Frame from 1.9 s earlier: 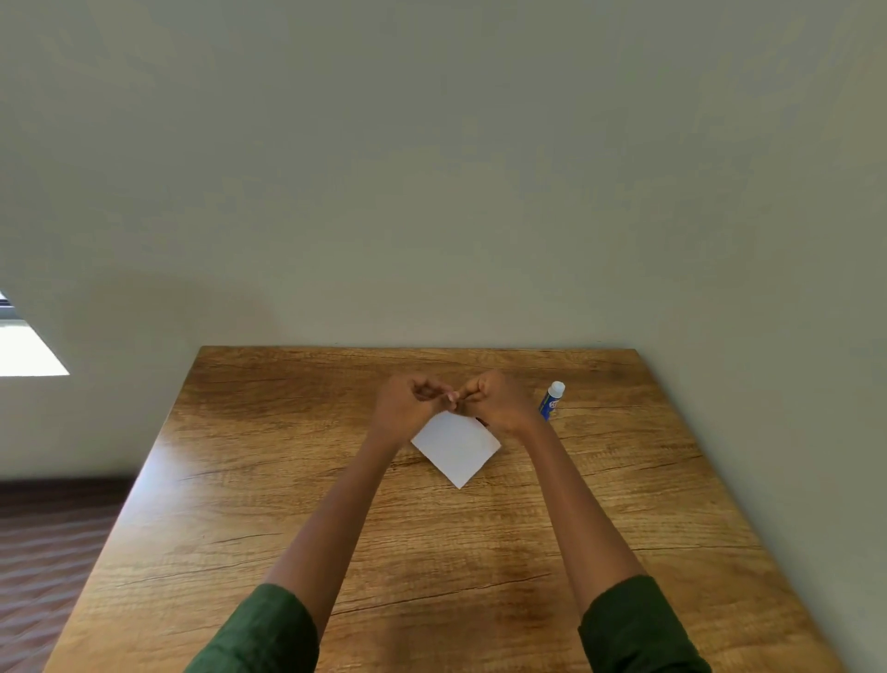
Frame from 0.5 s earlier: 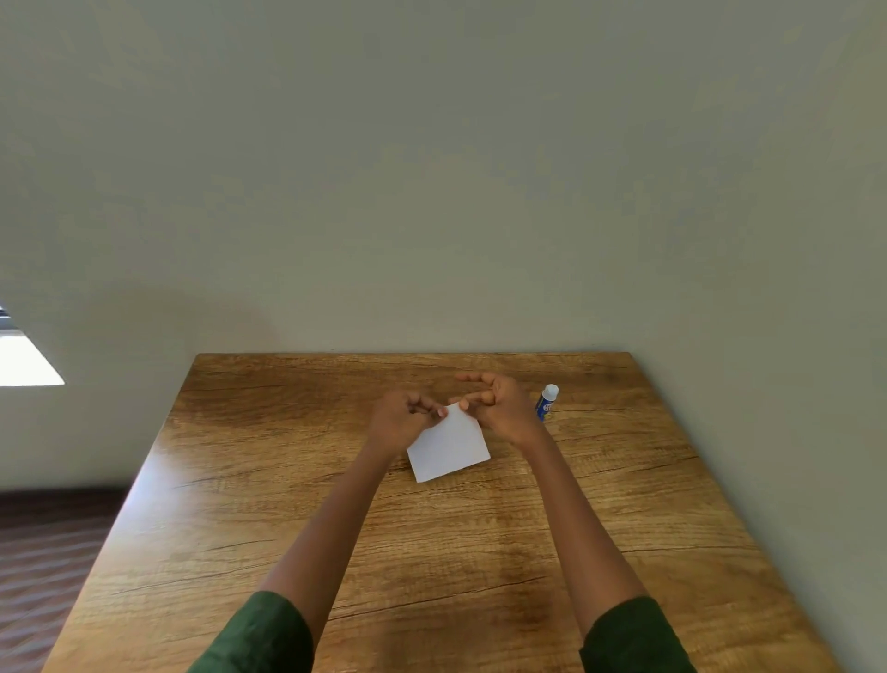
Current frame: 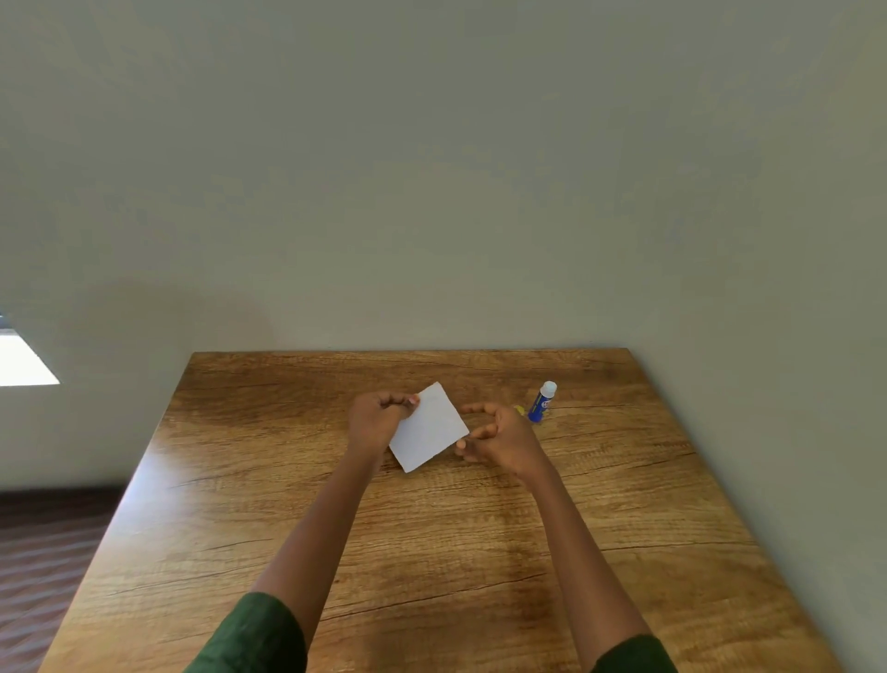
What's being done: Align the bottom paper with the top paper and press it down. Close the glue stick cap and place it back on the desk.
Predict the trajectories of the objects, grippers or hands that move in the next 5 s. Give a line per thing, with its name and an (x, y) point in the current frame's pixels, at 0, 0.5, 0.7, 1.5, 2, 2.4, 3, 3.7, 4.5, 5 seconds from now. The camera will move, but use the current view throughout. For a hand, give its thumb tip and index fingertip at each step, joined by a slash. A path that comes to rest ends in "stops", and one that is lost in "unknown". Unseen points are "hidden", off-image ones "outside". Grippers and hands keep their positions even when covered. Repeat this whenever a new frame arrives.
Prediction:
blue glue stick: (542, 402) (542, 402) (542, 402) (542, 402) (542, 402) (542, 402) (536, 372) (433, 398) (442, 397) (444, 396)
left hand: (411, 404)/(419, 401) (429, 411)/(428, 413) (419, 419)/(410, 403) (404, 426)/(400, 413) (402, 419)/(401, 413) (401, 409)/(406, 406) (446, 410)/(438, 394) (437, 393)/(446, 389) (447, 394)/(455, 390) (452, 387)/(456, 384)
right hand: (454, 448)/(461, 412) (455, 428)/(458, 422) (464, 421)/(469, 423) (455, 431)/(473, 438) (504, 442)/(514, 450) (535, 422)/(547, 408) (521, 384)/(524, 382) (425, 431)/(441, 428) (433, 430)/(424, 432) (440, 420)/(430, 417)

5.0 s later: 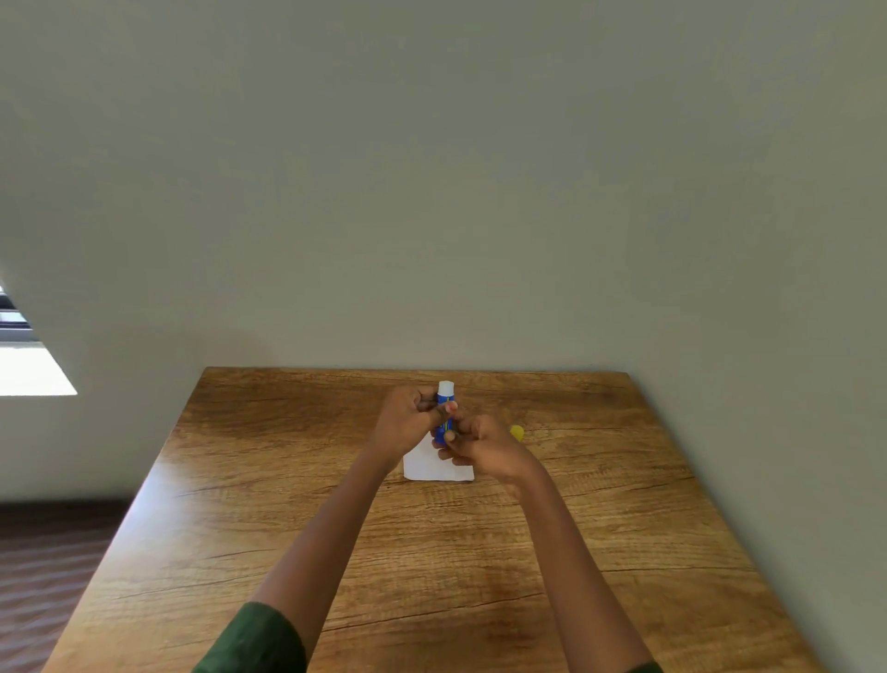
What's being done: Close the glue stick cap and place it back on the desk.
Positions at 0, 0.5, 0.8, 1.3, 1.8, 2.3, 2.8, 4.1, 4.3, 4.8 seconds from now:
blue glue stick: (445, 412) (451, 405) (454, 403) (449, 395) (446, 400) (447, 403) (450, 396) (451, 406) stops
right hand: (441, 435)/(431, 433) (440, 442)/(433, 429) (444, 439)/(445, 430) (448, 425)/(447, 419) (446, 432)/(445, 426) (444, 427)/(434, 425) (445, 427)/(438, 423) (442, 447)/(445, 435) (442, 435)/(436, 430) (446, 430)/(433, 429)

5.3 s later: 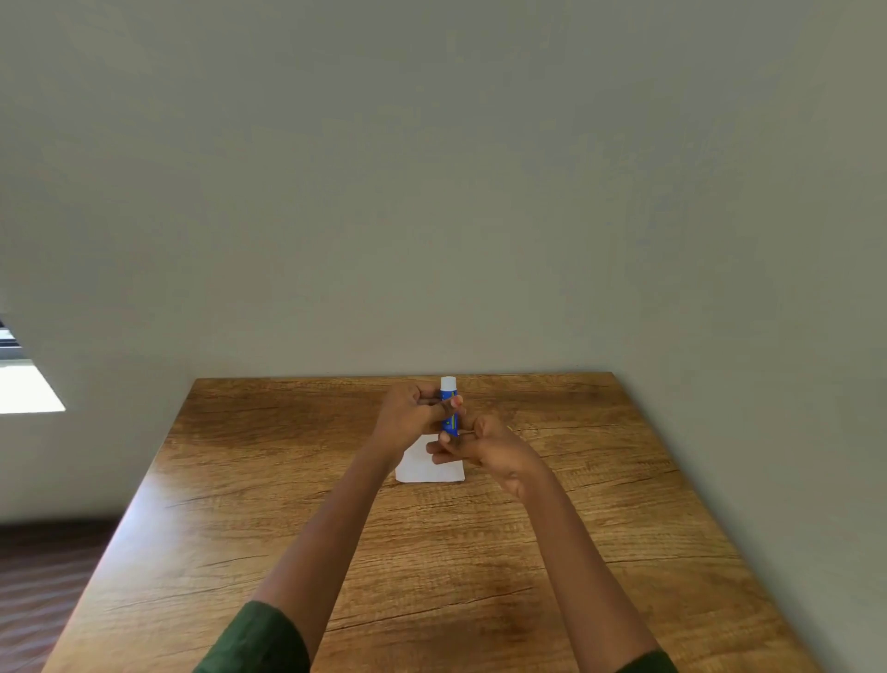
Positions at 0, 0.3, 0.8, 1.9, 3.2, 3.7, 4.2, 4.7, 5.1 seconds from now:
blue glue stick: (449, 408) (450, 412) (445, 410) (445, 410) (442, 409) (434, 420) (432, 439) stops
yellow glue cap: (508, 431) (508, 431) (508, 431) (508, 431) hidden (503, 435) (463, 397) (437, 405) (441, 405)
left hand: (460, 398)/(460, 394) (459, 406)/(462, 402) (456, 402)/(457, 401) (455, 399)/(457, 399) (451, 399)/(453, 400) (445, 413)/(443, 407) (450, 437)/(441, 431) stops
right hand: (436, 439)/(430, 429) (444, 454)/(437, 445) (440, 452)/(437, 439) (438, 441)/(426, 441) (451, 455)/(438, 440) (502, 424)/(507, 410) (452, 407)/(457, 393) (434, 415)/(434, 404) (432, 417)/(434, 399)

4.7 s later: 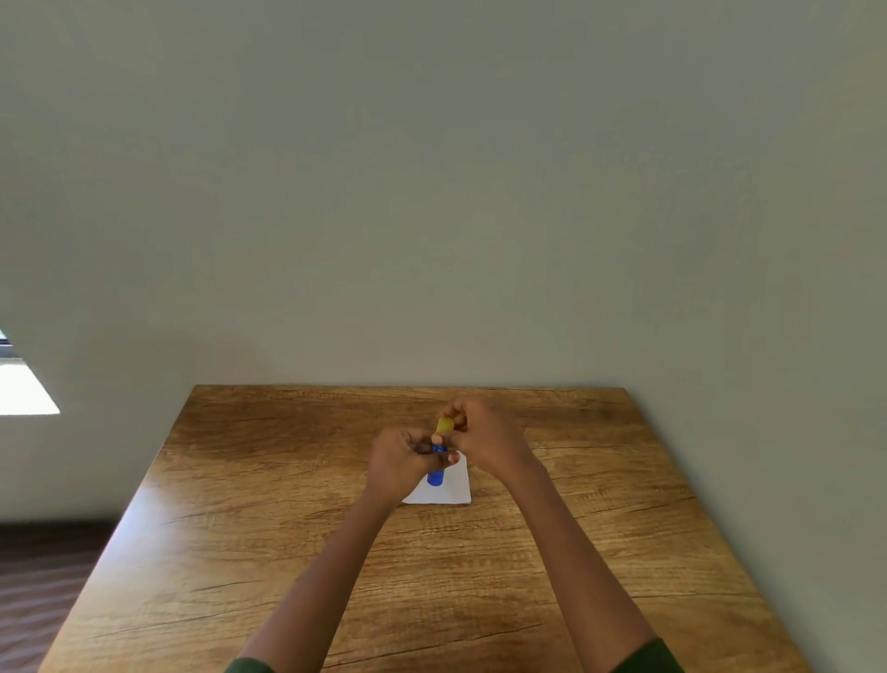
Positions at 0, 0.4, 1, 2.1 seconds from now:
blue glue stick: (438, 457) (443, 456) (509, 446) (509, 450)
yellow glue cap: (445, 426) (449, 425) (516, 423) (515, 435)
left hand: (456, 457)/(452, 450) (450, 457)/(454, 451) (420, 437)/(419, 433) (418, 438)/(415, 437)
right hand: (441, 435)/(441, 422) (439, 436)/(441, 417) (511, 433)/(510, 420) (498, 450)/(506, 419)

